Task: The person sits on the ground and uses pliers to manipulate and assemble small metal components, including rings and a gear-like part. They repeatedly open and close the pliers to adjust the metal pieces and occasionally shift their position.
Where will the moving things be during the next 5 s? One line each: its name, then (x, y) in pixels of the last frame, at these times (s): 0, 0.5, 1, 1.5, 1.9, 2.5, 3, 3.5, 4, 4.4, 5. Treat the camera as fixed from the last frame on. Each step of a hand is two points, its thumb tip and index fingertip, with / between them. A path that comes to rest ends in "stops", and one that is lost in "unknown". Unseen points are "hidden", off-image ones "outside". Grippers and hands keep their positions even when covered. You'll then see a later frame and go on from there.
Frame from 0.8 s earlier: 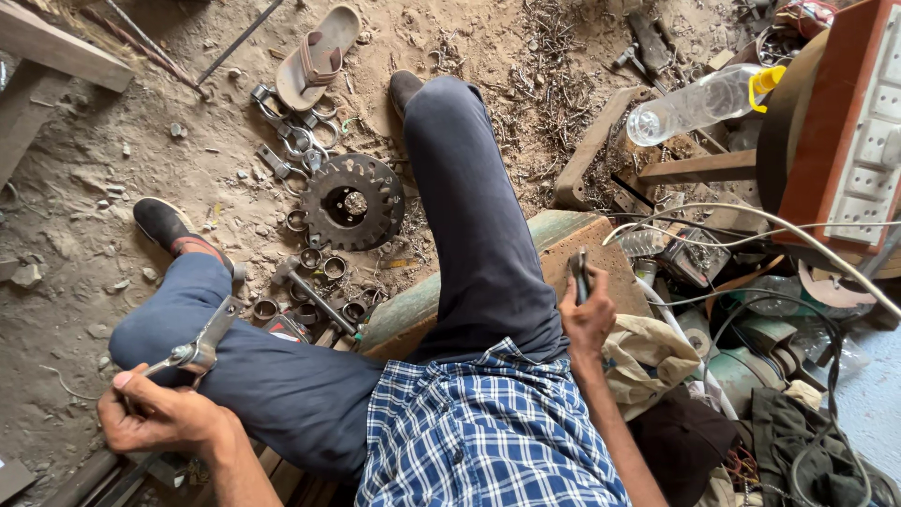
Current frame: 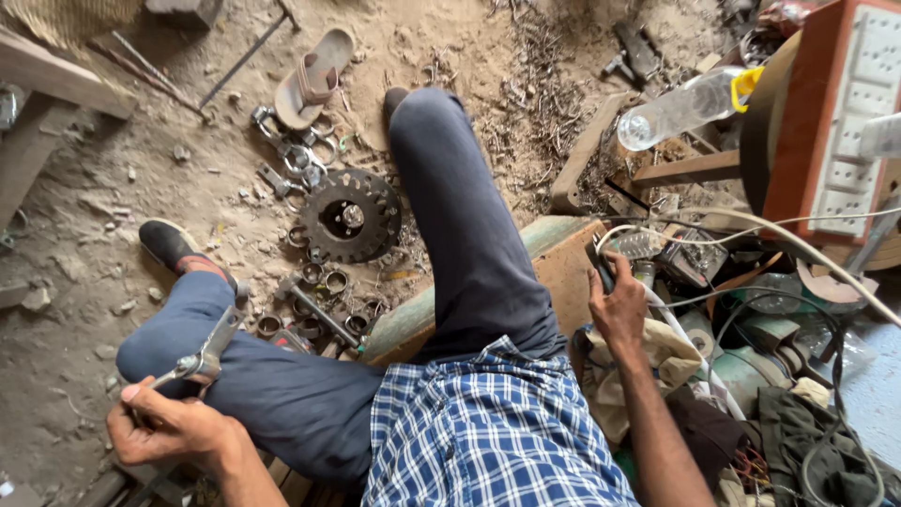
pliers: (600, 265) (589, 277) (589, 281) (588, 280) (577, 284) (587, 281) (596, 215) (603, 324) (615, 299) (596, 323) (579, 334)
metal clamp with lever handle: (194, 365) (191, 365) (190, 368) (187, 372) (185, 372) (186, 372) (183, 379) (177, 380) (181, 369) stops
left hand: (125, 390)/(153, 389) (124, 392)/(154, 392) (124, 395)/(149, 393) (120, 399)/(147, 397) (122, 399)/(145, 396) (116, 396)/(146, 397) (114, 406)/(141, 406) (111, 408)/(137, 404) (114, 396)/(140, 395) (116, 389)/(144, 387) (120, 396)/(146, 392)
right hand: (592, 269)/(602, 257) (582, 280)/(592, 269) (577, 278)/(590, 271) (580, 281)/(590, 275) (574, 284)/(584, 268) (577, 277)/(589, 267) (584, 210)/(588, 205) (599, 327)/(610, 305) (605, 306)/(616, 288) (591, 329)/(605, 305) (570, 333)/(587, 315)

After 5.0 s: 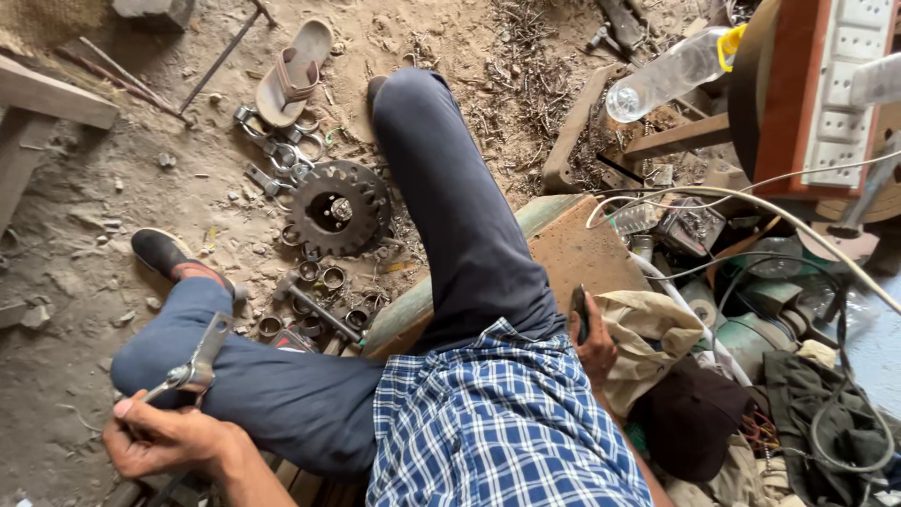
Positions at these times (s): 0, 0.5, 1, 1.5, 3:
pliers: (581, 311) (577, 310) (576, 309) (584, 289) (549, 256)
metal clamp with lever handle: (186, 375) (185, 374) (182, 375) (186, 367) (176, 399)
left hand: (121, 406)/(148, 400) (119, 404)/(145, 400) (115, 407)/(146, 404) (123, 401)/(149, 395) (107, 435)/(144, 427)
right hand: (572, 310)/(588, 291) (571, 312)/(585, 290) (573, 307)/(586, 287) (579, 298)/(582, 270) (555, 265)/(548, 241)

